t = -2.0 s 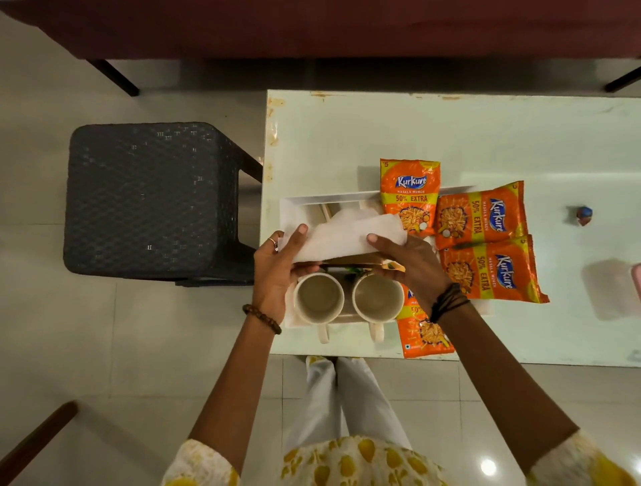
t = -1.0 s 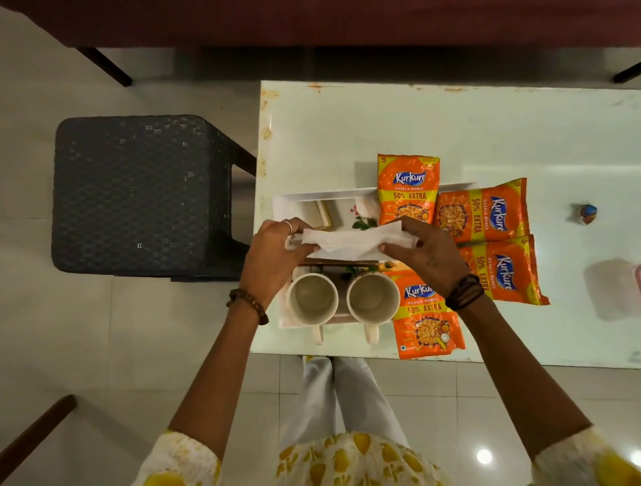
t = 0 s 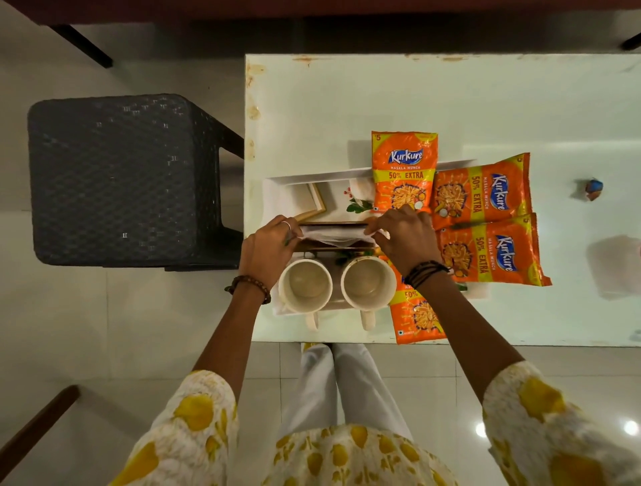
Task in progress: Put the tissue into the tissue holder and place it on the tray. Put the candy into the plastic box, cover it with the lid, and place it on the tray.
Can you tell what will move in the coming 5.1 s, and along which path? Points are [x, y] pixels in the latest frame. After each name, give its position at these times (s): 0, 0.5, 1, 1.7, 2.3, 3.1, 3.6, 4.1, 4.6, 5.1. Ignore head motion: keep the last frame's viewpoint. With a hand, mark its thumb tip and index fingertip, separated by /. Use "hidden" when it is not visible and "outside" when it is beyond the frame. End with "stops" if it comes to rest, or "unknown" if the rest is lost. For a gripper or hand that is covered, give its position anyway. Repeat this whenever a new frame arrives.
white tissue: [335, 234] [333, 237] [333, 235] [356, 223] [437, 170] [436, 164] stops
white serving tray: [371, 243] [371, 243] [371, 240] [398, 226] [481, 178] [477, 171] stops
left hand: [297, 232]/[297, 232] [267, 256]/[262, 245] [272, 294]/[267, 284] [291, 279]/[290, 267] [364, 227]/[362, 220] [508, 274]/[511, 265] outside outside outside [633, 261]/outside
right hand: [379, 230]/[371, 231] [406, 246]/[393, 232] [451, 298]/[462, 291] [488, 285]/[506, 285] [561, 247]/[580, 244] [602, 258]/[631, 245] outside outside outside [635, 212]/[625, 188]

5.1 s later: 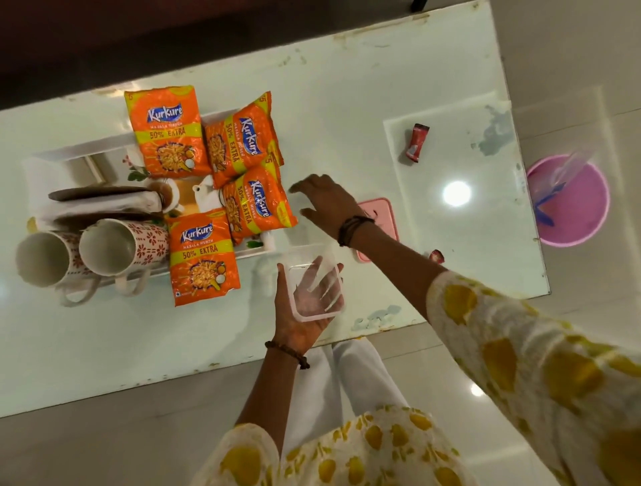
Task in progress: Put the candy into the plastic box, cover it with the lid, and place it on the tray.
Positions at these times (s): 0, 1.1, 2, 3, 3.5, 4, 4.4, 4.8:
clear plastic box: [314, 285] [294, 275] [295, 258] [373, 237] [365, 240] [365, 263] [346, 266] [315, 279]
blue and brown wrapped candy: hidden hidden [300, 183] [384, 221] [379, 224] [380, 246] [353, 255] [326, 263]
red wrapped candy: [417, 142] [417, 142] [417, 142] [419, 136] [365, 245] [362, 261] [339, 268] [315, 275]
red wrapped candy: [436, 258] [436, 258] [436, 258] [436, 258] [436, 258] [389, 270] [342, 283] [311, 294]
left hand: [285, 265]/[326, 258] [275, 263]/[311, 251] [279, 244]/[312, 236] [365, 215]/[394, 218] [358, 221]/[384, 225] [357, 237]/[382, 242] [334, 247]/[355, 255] [302, 257]/[338, 258]
right hand: [303, 209]/[294, 186] [272, 175]/[274, 166] [300, 180]/[299, 178] [411, 145]/[430, 132] [369, 242]/[369, 232] [425, 254]/[429, 247] [343, 283]/[345, 271] [364, 233]/[389, 209]

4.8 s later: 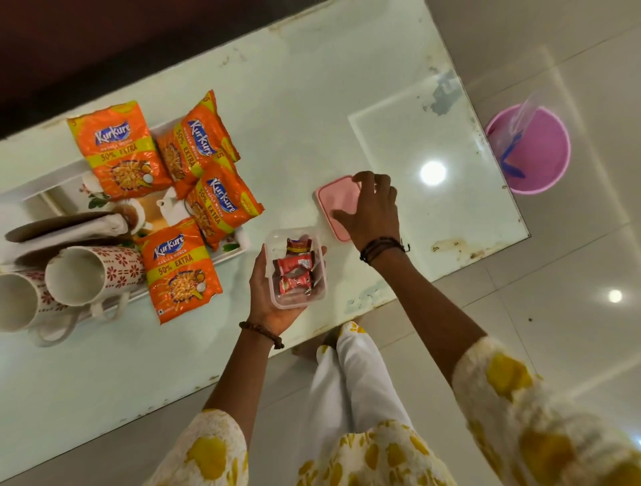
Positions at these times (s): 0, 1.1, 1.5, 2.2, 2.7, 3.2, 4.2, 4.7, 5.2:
white tissue: [68, 235] [68, 235] [68, 235] [68, 235] [68, 235] [68, 235] [68, 235] [68, 235] [88, 235]
clear plastic box: [294, 267] [279, 279] [278, 274] [285, 263] [272, 241] [229, 225] [38, 204] [21, 217] [43, 211]
pink plastic lid: [345, 206] [300, 254] [288, 255] [295, 235] [271, 233] [228, 220] [22, 194] [13, 209] [36, 203]
blue and brown wrapped candy: [298, 246] [279, 257] hidden hidden hidden hidden hidden hidden hidden
left hand: [275, 246]/[314, 242] [270, 270]/[306, 250] [275, 251]/[284, 249] [265, 267]/[279, 220] [198, 198]/[228, 187] [165, 189]/[196, 213] outside outside [36, 322]/[37, 312]
right hand: [334, 211]/[354, 184] [279, 262]/[289, 232] [264, 262]/[275, 242] [309, 235]/[324, 215] [279, 221]/[287, 190] [253, 157]/[239, 179] [42, 170]/[56, 153] [69, 199]/[72, 193] [228, 236]/[243, 232]

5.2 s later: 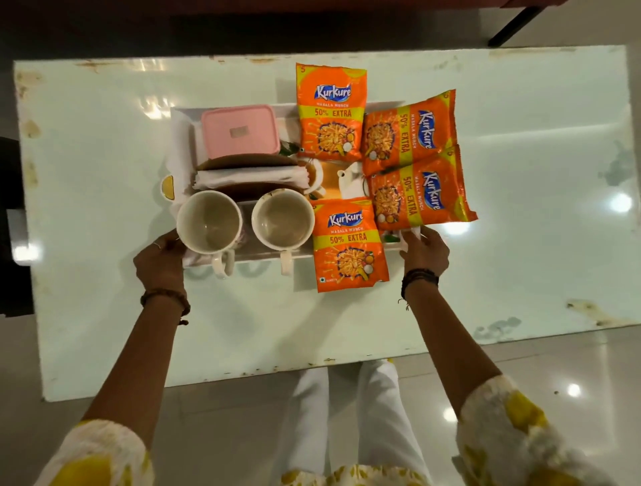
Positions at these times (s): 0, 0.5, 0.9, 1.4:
white tissue: [250, 178] [308, 183] [319, 184] [319, 184]
white serving tray: [296, 182] [352, 188] [363, 189] [362, 190]
clear plastic box: [241, 141] [302, 148] [313, 149] [312, 150]
pink plastic lid: [240, 132] [301, 140] [313, 141] [312, 141]
left hand: [186, 247]/[183, 237] [247, 251]/[240, 234] [256, 247]/[250, 231] [252, 255]/[251, 239]
right hand: [405, 229]/[412, 229] [457, 239]/[460, 240] [466, 241]/[470, 240] [483, 254]/[485, 243]

